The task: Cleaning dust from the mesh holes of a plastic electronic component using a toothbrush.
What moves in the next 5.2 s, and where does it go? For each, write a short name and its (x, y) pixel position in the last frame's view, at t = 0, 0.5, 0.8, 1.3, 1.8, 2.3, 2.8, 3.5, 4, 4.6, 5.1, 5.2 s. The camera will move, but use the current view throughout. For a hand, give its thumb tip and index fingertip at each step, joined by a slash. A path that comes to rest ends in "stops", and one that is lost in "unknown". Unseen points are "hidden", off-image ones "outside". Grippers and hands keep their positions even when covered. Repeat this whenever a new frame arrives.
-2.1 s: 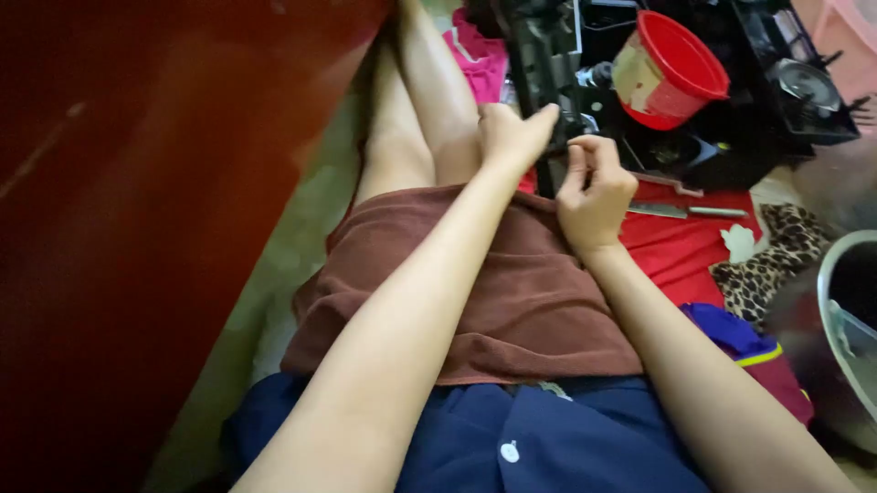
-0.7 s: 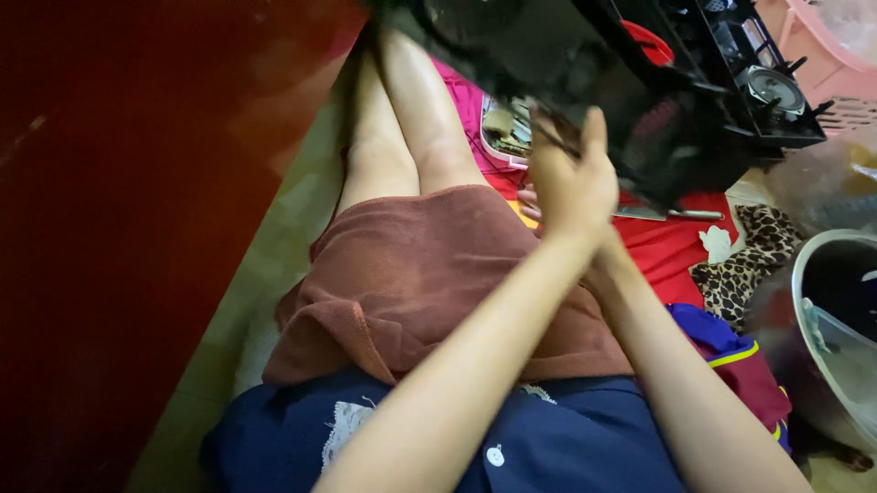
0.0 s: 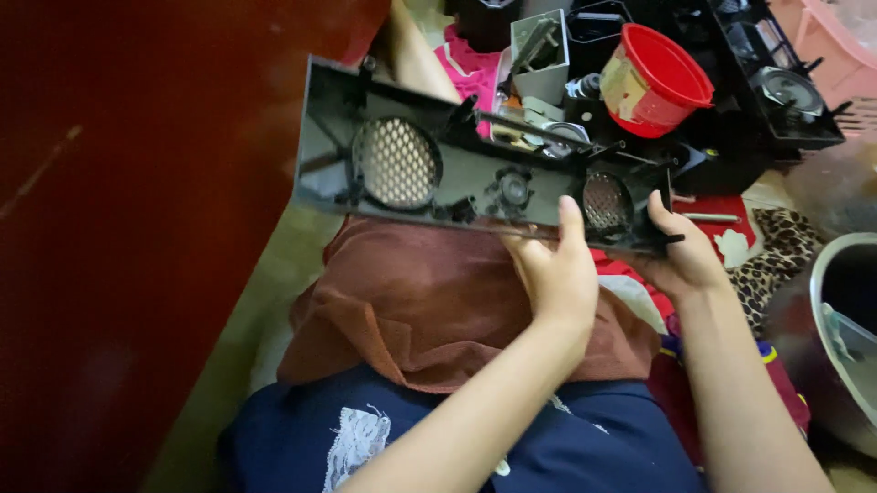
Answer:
black plastic speaker panel with mesh holes: (486, 171) (461, 253) (454, 290) (482, 280) (476, 271) (478, 251) (453, 251) (448, 255) (442, 254) (442, 253) (443, 256) (447, 259)
white and teal toothbrush: hidden hidden hidden hidden hidden hidden hidden (823, 319) (851, 277) (866, 284) (813, 226) (737, 181)
brown towel: (445, 308) (445, 308) (445, 308) (480, 335) (483, 324) (489, 301) stops
left hand: (567, 208)/(526, 199) (664, 206)/(693, 225) (507, 145)/(498, 164) (377, 194)/(376, 179) (383, 208)/(376, 172) (503, 163)/(479, 172) (527, 226)/(516, 201) (517, 232)/(513, 201) (514, 230)/(509, 200) (508, 227)/(508, 200) (514, 225)/(503, 193) (507, 215)/(491, 198)
right hand: (655, 195)/(622, 194) (638, 215)/(627, 225) (615, 212)/(592, 231) (644, 192)/(625, 212) (568, 189)/(556, 185) (606, 186)/(569, 181) (850, 322)/(849, 305) (824, 333)/(829, 312) (834, 275)/(839, 281) (848, 281)/(851, 278) (794, 209)/(801, 197) (746, 171)/(748, 162)

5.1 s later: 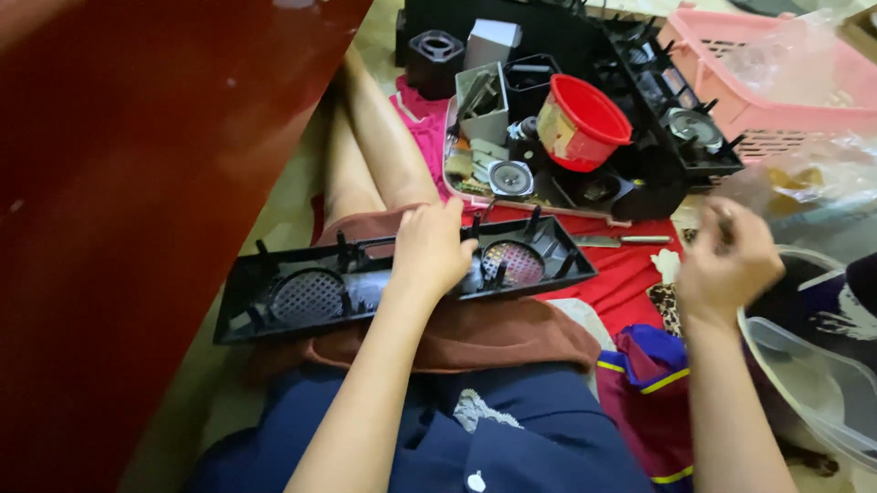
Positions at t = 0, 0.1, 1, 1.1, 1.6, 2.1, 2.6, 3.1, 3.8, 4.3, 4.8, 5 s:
black plastic speaker panel with mesh holes: (403, 278) (406, 280) (386, 247) (383, 240) (383, 242) (386, 239) (389, 236) stops
white and teal toothbrush: (724, 226) (655, 190) (486, 231) (480, 231) (495, 240) (492, 244) (485, 255) (472, 240) (470, 237) (464, 254) (466, 245) (472, 237)
left hand: (468, 243)/(455, 213) (459, 235)/(444, 219) (444, 266)/(388, 195) (437, 261)/(381, 192) (441, 259)/(385, 190) (443, 258)/(388, 189) (448, 254)/(393, 189) (443, 257)/(393, 190) (448, 253)/(395, 187) (445, 255)/(392, 189) (435, 252)/(392, 188) (445, 253)/(394, 185)
right hand: (707, 212)/(711, 202) (661, 181)/(661, 174) (494, 238)/(486, 247) (486, 234)/(473, 262) (506, 230)/(490, 265) (482, 234)/(485, 275) (470, 242)/(479, 288) (432, 278)/(441, 268) (449, 264)/(447, 269) (422, 290)/(437, 300) (427, 281)/(427, 275) (444, 264)/(436, 252)

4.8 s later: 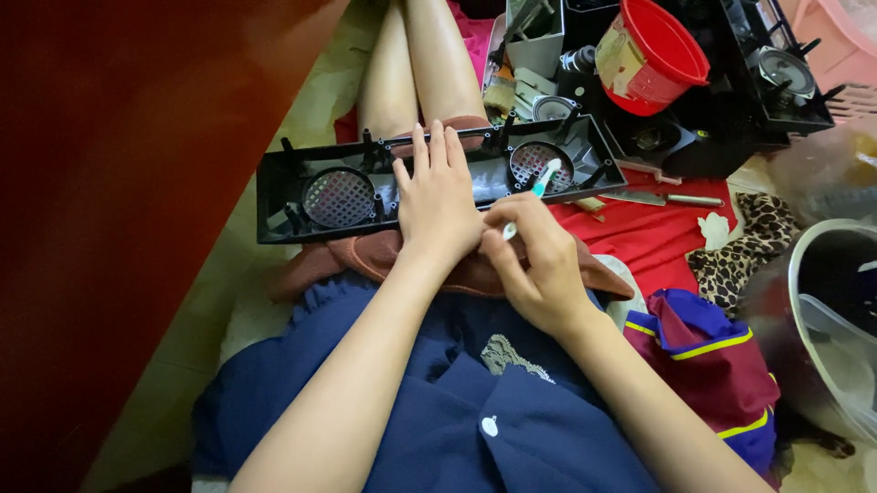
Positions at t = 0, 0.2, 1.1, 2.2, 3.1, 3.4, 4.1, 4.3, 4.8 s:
white and teal toothbrush: (533, 196) (543, 188) (535, 196) (540, 203) (540, 204) (527, 213) (527, 214) (539, 208) (538, 209)
left hand: (484, 207)/(448, 131) (495, 208)/(451, 128) (492, 210)/(451, 130) (495, 212)/(452, 130) stops
right hand: (484, 231)/(484, 225) (509, 213)/(497, 200) (482, 236)/(494, 225) (490, 234)/(501, 225) (480, 236)/(496, 224) (466, 255)/(486, 241) (469, 256)/(486, 243) (480, 237)/(494, 231) (483, 242)/(494, 234)

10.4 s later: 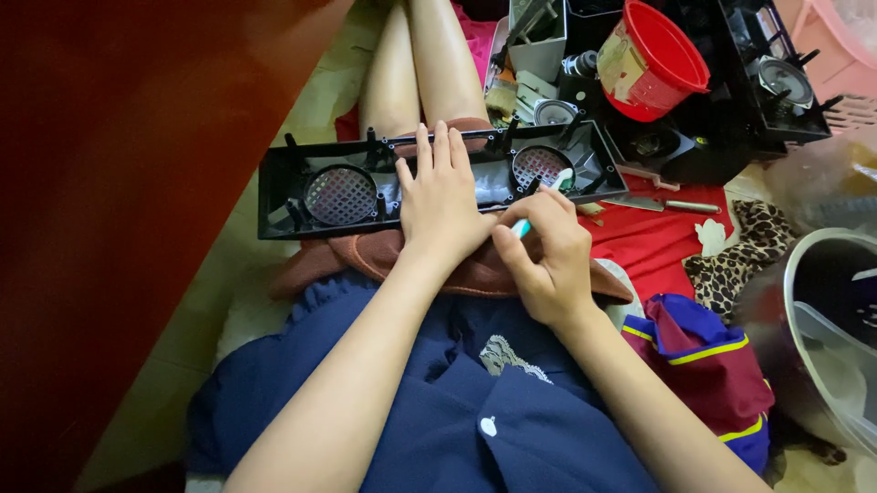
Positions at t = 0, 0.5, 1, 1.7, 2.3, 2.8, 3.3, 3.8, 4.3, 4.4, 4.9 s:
right hand: (494, 227)/(498, 228) (504, 232)/(500, 231) (514, 215)/(508, 214) (497, 230)/(500, 224) (496, 219)/(502, 213) (509, 226)/(507, 219) (520, 221)/(512, 219) (507, 229)/(510, 213) (533, 196)/(514, 216) (538, 194)/(521, 215) (535, 189)/(520, 206)

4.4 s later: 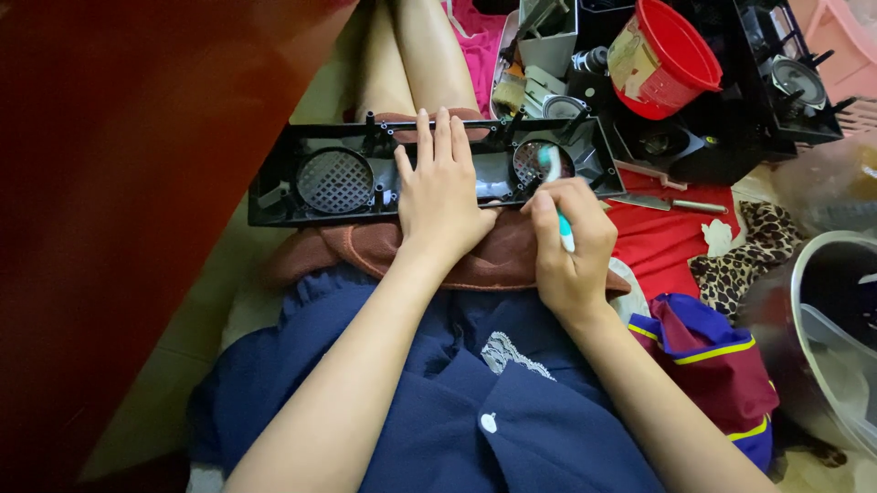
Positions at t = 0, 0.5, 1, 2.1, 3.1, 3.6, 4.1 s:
white and teal toothbrush: (559, 200) (559, 194) (558, 200) (565, 196) (564, 199) (565, 201) (581, 197)
right hand: (542, 191)/(523, 212) (538, 185)/(522, 203) (550, 193)/(522, 213) (552, 184)/(528, 204) (556, 186)/(526, 209) (556, 189)/(528, 215) (563, 186)/(539, 211)

